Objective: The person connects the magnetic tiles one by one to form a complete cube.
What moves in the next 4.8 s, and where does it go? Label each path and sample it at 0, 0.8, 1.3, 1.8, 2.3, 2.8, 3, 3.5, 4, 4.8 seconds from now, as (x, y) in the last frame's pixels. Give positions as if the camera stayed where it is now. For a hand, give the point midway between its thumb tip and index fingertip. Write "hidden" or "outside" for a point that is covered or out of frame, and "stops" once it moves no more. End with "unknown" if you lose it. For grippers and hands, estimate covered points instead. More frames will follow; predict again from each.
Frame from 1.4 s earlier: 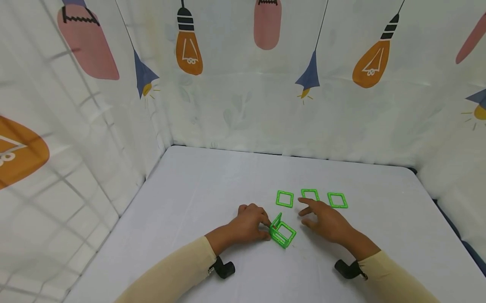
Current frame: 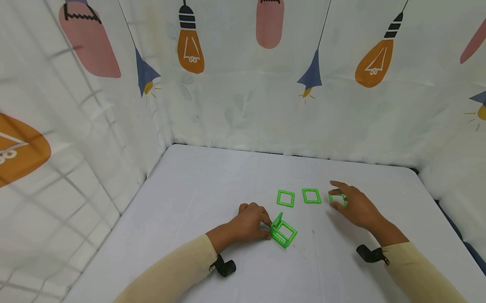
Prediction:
green square magnetic tile: (338, 199) (338, 199) (338, 199) (338, 200) (340, 199) (343, 200) (343, 201) (337, 203) (331, 206) (320, 210)
right hand: (326, 195) (334, 194) (339, 195) (340, 197) (339, 199) (342, 200) (344, 199) (339, 202) (333, 207) (322, 211)

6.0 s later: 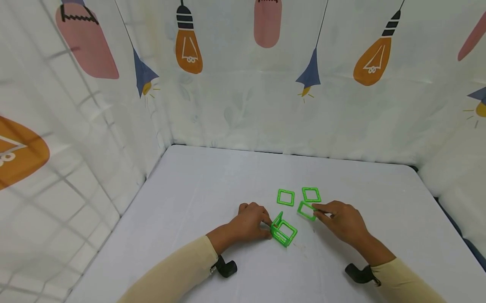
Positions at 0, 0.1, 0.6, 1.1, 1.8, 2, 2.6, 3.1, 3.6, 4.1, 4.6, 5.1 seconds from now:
green square magnetic tile: (308, 211) (307, 211) (301, 214) (297, 215) (293, 218) (292, 218) (291, 221) (291, 220) (291, 220) (290, 219) (289, 218) (285, 216)
right hand: (309, 214) (308, 214) (302, 216) (298, 217) (294, 221) (292, 223) (291, 225) (289, 225) (290, 224) (294, 225) (290, 229) (289, 228)

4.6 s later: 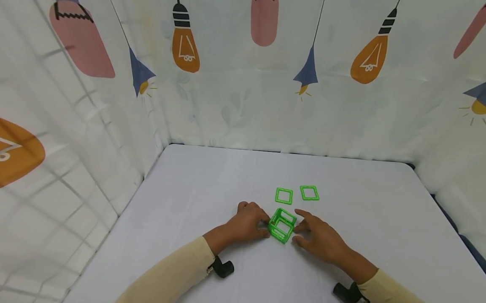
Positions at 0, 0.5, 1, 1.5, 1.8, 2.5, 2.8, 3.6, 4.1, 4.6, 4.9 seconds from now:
green square magnetic tile: (287, 216) (283, 215) (281, 215) (280, 215) (278, 216) (274, 219) stops
right hand: (288, 227) (287, 227) (286, 223) (285, 223) (285, 223) (287, 229) (286, 230) (288, 230) (297, 214) (302, 203) (305, 198)

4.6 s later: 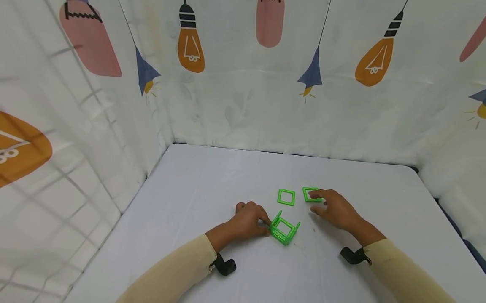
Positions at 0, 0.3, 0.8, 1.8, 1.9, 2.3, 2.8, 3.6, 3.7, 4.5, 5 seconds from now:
green square magnetic tile: (312, 194) (312, 194) (312, 194) (314, 193) (314, 193) (316, 194) (316, 197) (307, 204) (305, 205) (296, 211) (294, 213)
right hand: (305, 204) (308, 199) (312, 193) (311, 194) (311, 195) (314, 194) (317, 198) (308, 207) (306, 208) (297, 214) (294, 216)

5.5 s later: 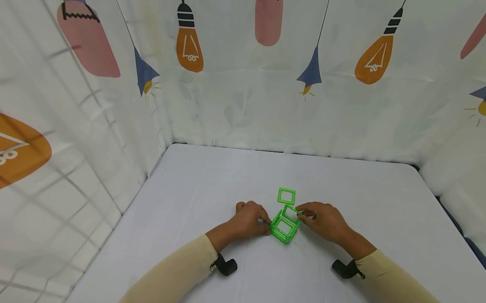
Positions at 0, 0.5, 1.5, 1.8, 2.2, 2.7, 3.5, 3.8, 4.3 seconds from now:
right hand: (292, 217) (291, 218) (292, 222) (293, 223) (292, 227) (288, 230) (285, 228) (285, 227) (289, 220)

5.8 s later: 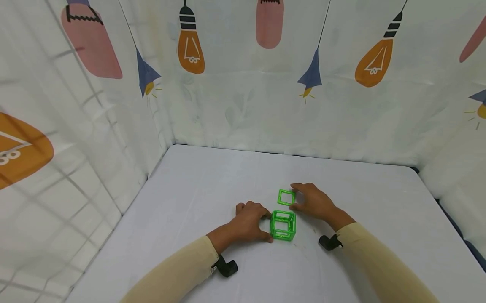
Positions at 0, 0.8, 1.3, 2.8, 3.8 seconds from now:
green square magnetic tile: (286, 198) (293, 202) (293, 204) (286, 219) hidden
right hand: (284, 198) (290, 198) (291, 200) (283, 213) unknown

